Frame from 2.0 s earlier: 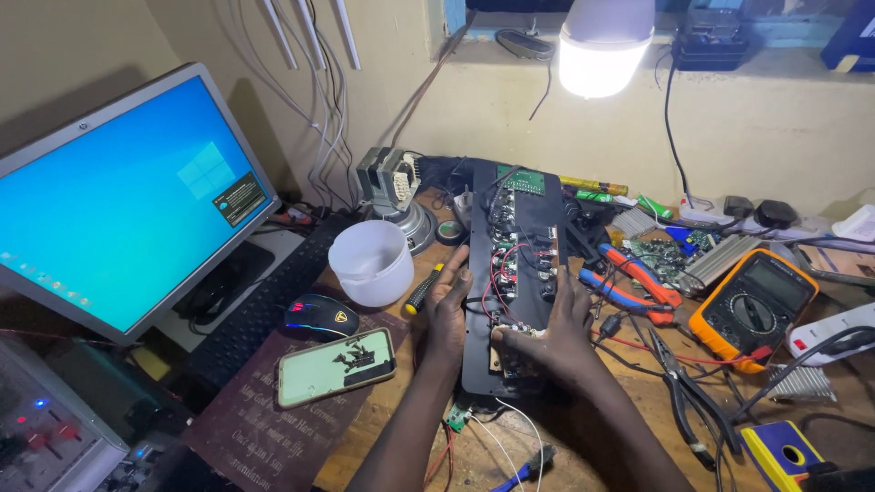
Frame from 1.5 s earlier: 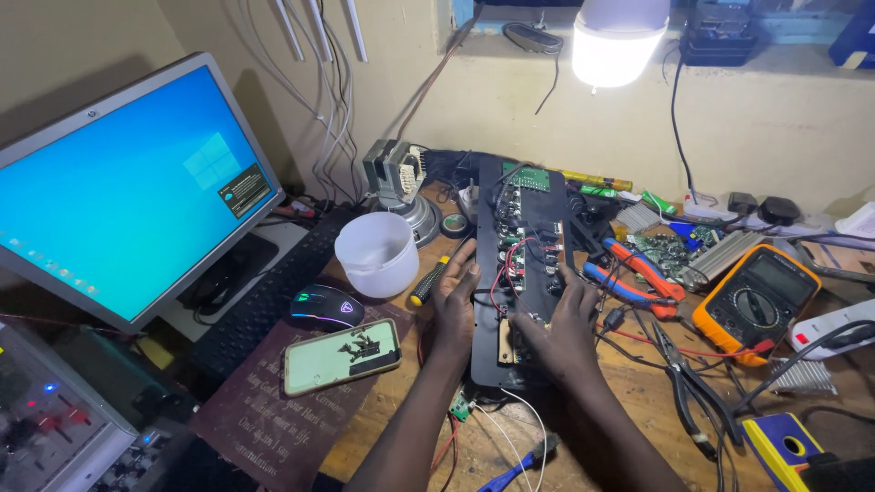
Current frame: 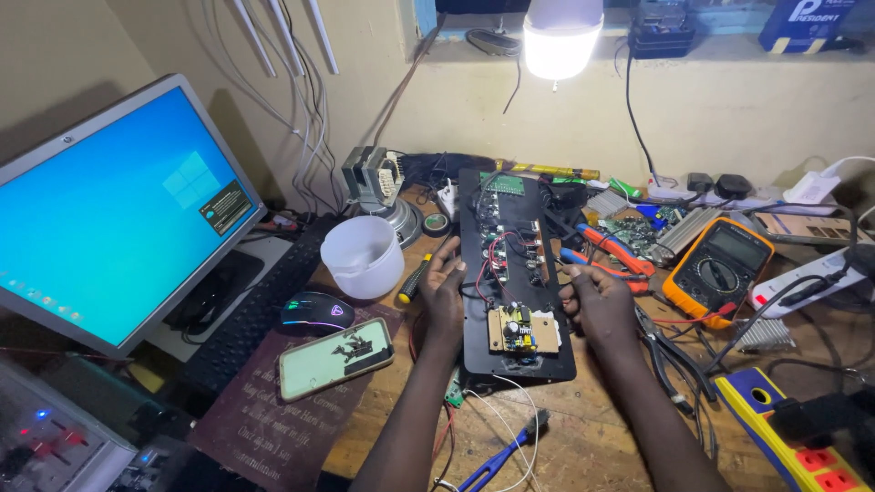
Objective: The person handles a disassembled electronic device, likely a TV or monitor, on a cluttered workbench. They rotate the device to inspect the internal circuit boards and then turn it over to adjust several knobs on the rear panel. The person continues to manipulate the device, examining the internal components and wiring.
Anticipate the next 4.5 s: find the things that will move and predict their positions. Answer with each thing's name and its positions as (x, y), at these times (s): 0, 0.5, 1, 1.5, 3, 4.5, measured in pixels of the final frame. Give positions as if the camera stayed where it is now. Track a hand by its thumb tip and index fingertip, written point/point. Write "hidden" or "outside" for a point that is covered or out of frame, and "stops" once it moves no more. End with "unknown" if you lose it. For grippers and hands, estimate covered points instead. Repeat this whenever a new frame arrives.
right hand: (572, 270)/(560, 273) (564, 293)/(551, 282) (571, 313)/(555, 296) (558, 310)/(555, 301) (558, 312)/(552, 307) (524, 303)/(540, 252)

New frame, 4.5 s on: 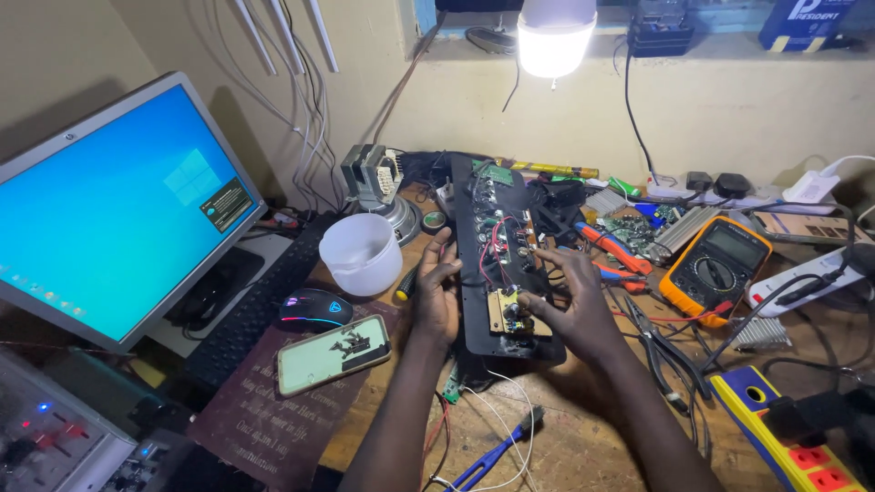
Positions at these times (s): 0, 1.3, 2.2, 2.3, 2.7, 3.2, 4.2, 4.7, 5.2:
long black panel with circuit boards: (503, 257) (493, 257) (500, 245) (501, 245) (502, 245) (521, 235) (548, 231) (531, 239) (510, 254)
small green circuit board with white wires: (453, 387) (453, 387) (453, 387) (453, 387) (453, 387) (453, 387) (488, 371) (500, 384) (458, 357)
left hand: (459, 265)/(447, 229) (470, 271)/(451, 228) (490, 267)/(474, 230) (492, 267)/(477, 231) (484, 262)/(485, 257) (506, 245)/(511, 245) (504, 345)/(514, 331) (491, 357)/(481, 347) (464, 343)/(448, 312)
right hand: (519, 300)/(537, 249) (482, 341)/(515, 246) (525, 336)/(532, 251) (526, 337)/(533, 251) (522, 333)/(535, 254) (516, 316)/(547, 254) (557, 293)/(586, 244) (536, 301)/(563, 256) (516, 326)/(539, 269)

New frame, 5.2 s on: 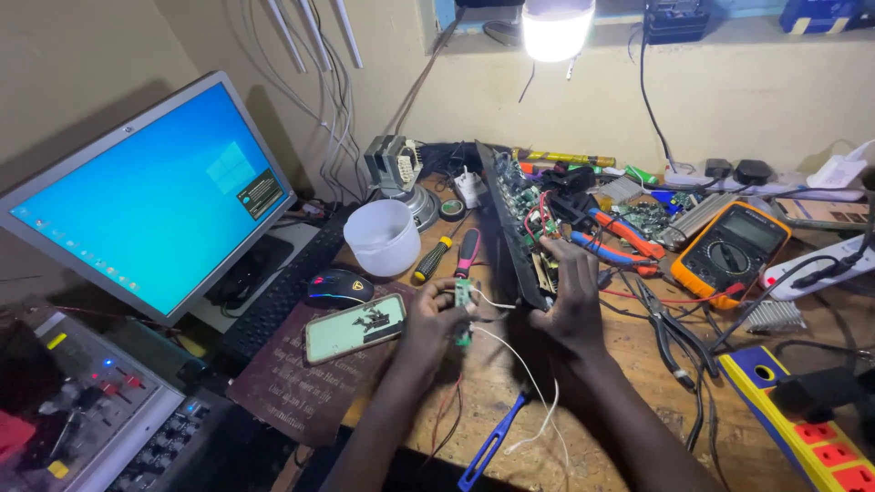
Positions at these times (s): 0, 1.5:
small green circuit board with white wires: (462, 312) (505, 263)
left hand: (472, 310)/(459, 284) (515, 253)/(481, 249)
right hand: (521, 295)/(543, 241) (632, 213)/(616, 207)

